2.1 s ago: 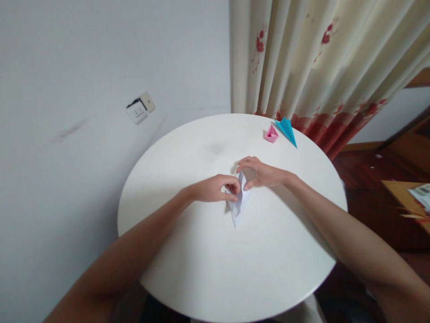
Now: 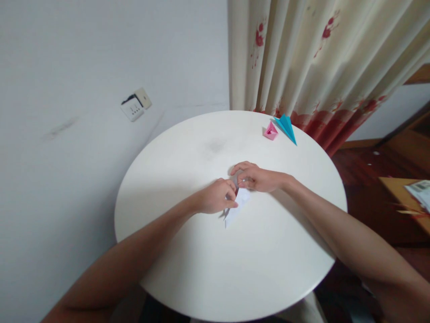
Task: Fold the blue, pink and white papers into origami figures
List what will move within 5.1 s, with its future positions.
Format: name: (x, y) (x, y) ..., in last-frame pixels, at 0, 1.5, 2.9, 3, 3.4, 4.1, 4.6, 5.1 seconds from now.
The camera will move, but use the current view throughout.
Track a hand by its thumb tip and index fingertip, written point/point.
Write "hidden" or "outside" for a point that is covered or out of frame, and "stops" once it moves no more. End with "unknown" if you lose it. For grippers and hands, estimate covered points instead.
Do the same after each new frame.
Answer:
white folded origami paper: (237, 198) (242, 189) (231, 163) (230, 164) (224, 161) (213, 156) (215, 156) (218, 164)
left hand: (238, 206)/(232, 210) (247, 217)/(246, 185) (232, 162)/(233, 159) (233, 164)/(235, 163) (233, 163)/(231, 161) (223, 156)/(218, 152) (225, 159)/(222, 156) (196, 137)/(206, 141)
right hand: (240, 187)/(238, 191) (242, 175)/(240, 159) (238, 161)/(243, 162) (237, 161)/(243, 161) (228, 166)/(240, 179) (227, 170)/(232, 183) (227, 169)/(230, 182) (225, 180)/(229, 189)

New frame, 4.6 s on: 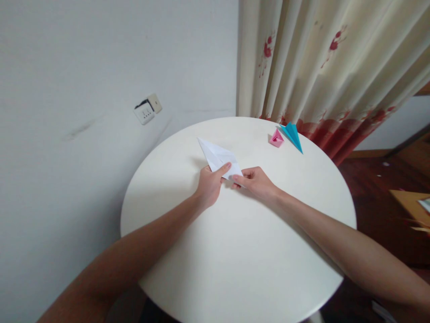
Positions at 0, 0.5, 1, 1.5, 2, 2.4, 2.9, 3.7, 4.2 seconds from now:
left hand: (232, 163)/(228, 160) (205, 141)/(213, 145) (206, 144)/(209, 147) (202, 143)/(206, 148) (202, 142)/(206, 148) (203, 145)/(205, 149) (204, 146)/(209, 146) (207, 146)/(211, 144) (206, 145)/(210, 142)
right hand: (233, 174)/(236, 186) (231, 185)/(234, 194) (234, 183)/(239, 195) (234, 183)/(242, 194) (234, 184)/(242, 194) (233, 183)/(241, 197) (233, 174)/(235, 186) (230, 185)/(235, 196) (229, 186)/(233, 196)

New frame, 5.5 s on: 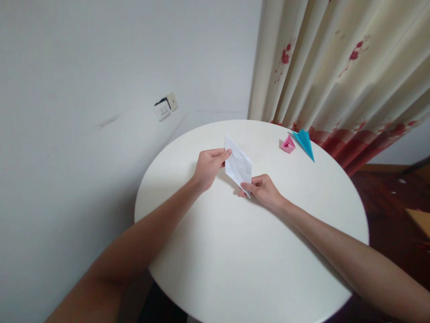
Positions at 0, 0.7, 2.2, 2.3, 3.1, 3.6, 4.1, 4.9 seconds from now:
white folded origami paper: (238, 165) (235, 171) (243, 161) (244, 164) (243, 172) (250, 174) (256, 168) (253, 169)
left hand: (234, 150)/(234, 156) (229, 145)/(234, 146) (245, 160)/(247, 169) (246, 162)/(248, 171) (250, 169)/(249, 171) (253, 173)/(248, 167) (250, 164)/(247, 165) (253, 169)/(254, 175)
right hand: (240, 185)/(241, 196) (239, 189)/(239, 199) (244, 178)/(242, 191) (245, 176)/(243, 189) (252, 169)/(254, 174) (252, 170)/(252, 175) (256, 166)/(254, 168) (253, 168)/(252, 171)

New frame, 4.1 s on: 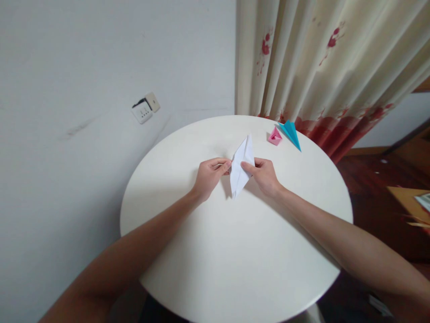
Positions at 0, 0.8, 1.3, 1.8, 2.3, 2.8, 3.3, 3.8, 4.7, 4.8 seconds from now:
white folded origami paper: (242, 166) (238, 167) (231, 164) (229, 165) (230, 167) (229, 165) (230, 166) (229, 167) (230, 182) (231, 182)
left hand: (234, 163)/(233, 163) (238, 168)/(240, 173) (232, 164)/(233, 171) (233, 165)/(233, 169) (237, 168)/(235, 170) (235, 166)/(235, 169) (236, 167)/(237, 166) (237, 167)/(241, 170) (227, 157)/(236, 167) (220, 152)/(234, 164)
right hand: (241, 164)/(240, 166) (238, 167)/(238, 169) (244, 159)/(244, 165) (238, 165)/(236, 170) (238, 166)/(238, 174) (237, 167)/(238, 167) (235, 168)/(233, 174) (230, 174)/(233, 187) (228, 186)/(227, 193) (229, 185)/(227, 192)

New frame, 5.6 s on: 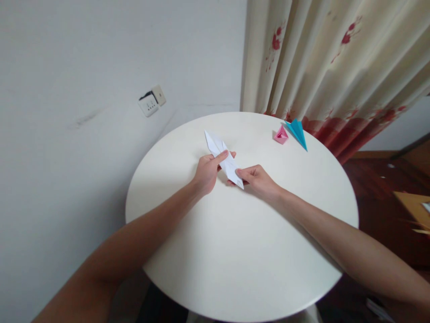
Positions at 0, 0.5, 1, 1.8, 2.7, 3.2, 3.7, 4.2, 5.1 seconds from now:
white folded origami paper: (224, 160) (234, 170) (240, 163) (239, 158) (239, 158) (241, 161) (239, 160) (242, 155) (241, 156)
left hand: (231, 152)/(233, 157) (243, 165)/(243, 167) (228, 148)/(231, 148) (240, 161)/(236, 163) (240, 162)/(237, 163) (241, 165)/(238, 166) (239, 165)/(238, 166) (241, 164)/(240, 162) (241, 160)/(239, 162)
right hand: (234, 170)/(232, 185) (233, 175)/(232, 183) (238, 168)/(236, 176) (244, 158)/(245, 172) (243, 162)/(248, 159) (242, 165)/(245, 169) (240, 166)/(241, 171) (244, 161)/(238, 165) (243, 160)/(242, 163)

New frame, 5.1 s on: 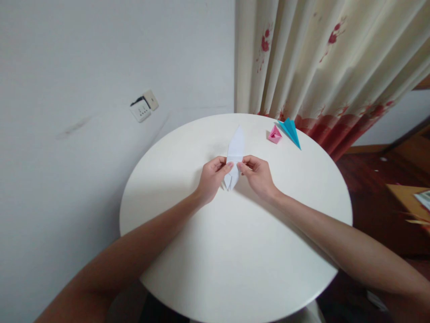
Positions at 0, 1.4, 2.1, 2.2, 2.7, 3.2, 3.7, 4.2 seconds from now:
white folded origami paper: (234, 160) (233, 162) (234, 166) (231, 164) (229, 163) (229, 169) (231, 186) (231, 193)
left hand: (235, 164)/(233, 165) (236, 167)/(238, 166) (238, 167)/(240, 167) (236, 166)/(239, 168) (235, 164)/(237, 168) (239, 168)/(247, 168) (206, 139)/(213, 138) (231, 189)/(226, 193)
right hand: (237, 164)/(236, 166) (237, 165)/(239, 165) (237, 163)/(244, 153) (236, 162)/(240, 160) (235, 164)/(236, 175) (227, 177)/(230, 188) (231, 193)/(233, 197) (235, 193)/(239, 196)

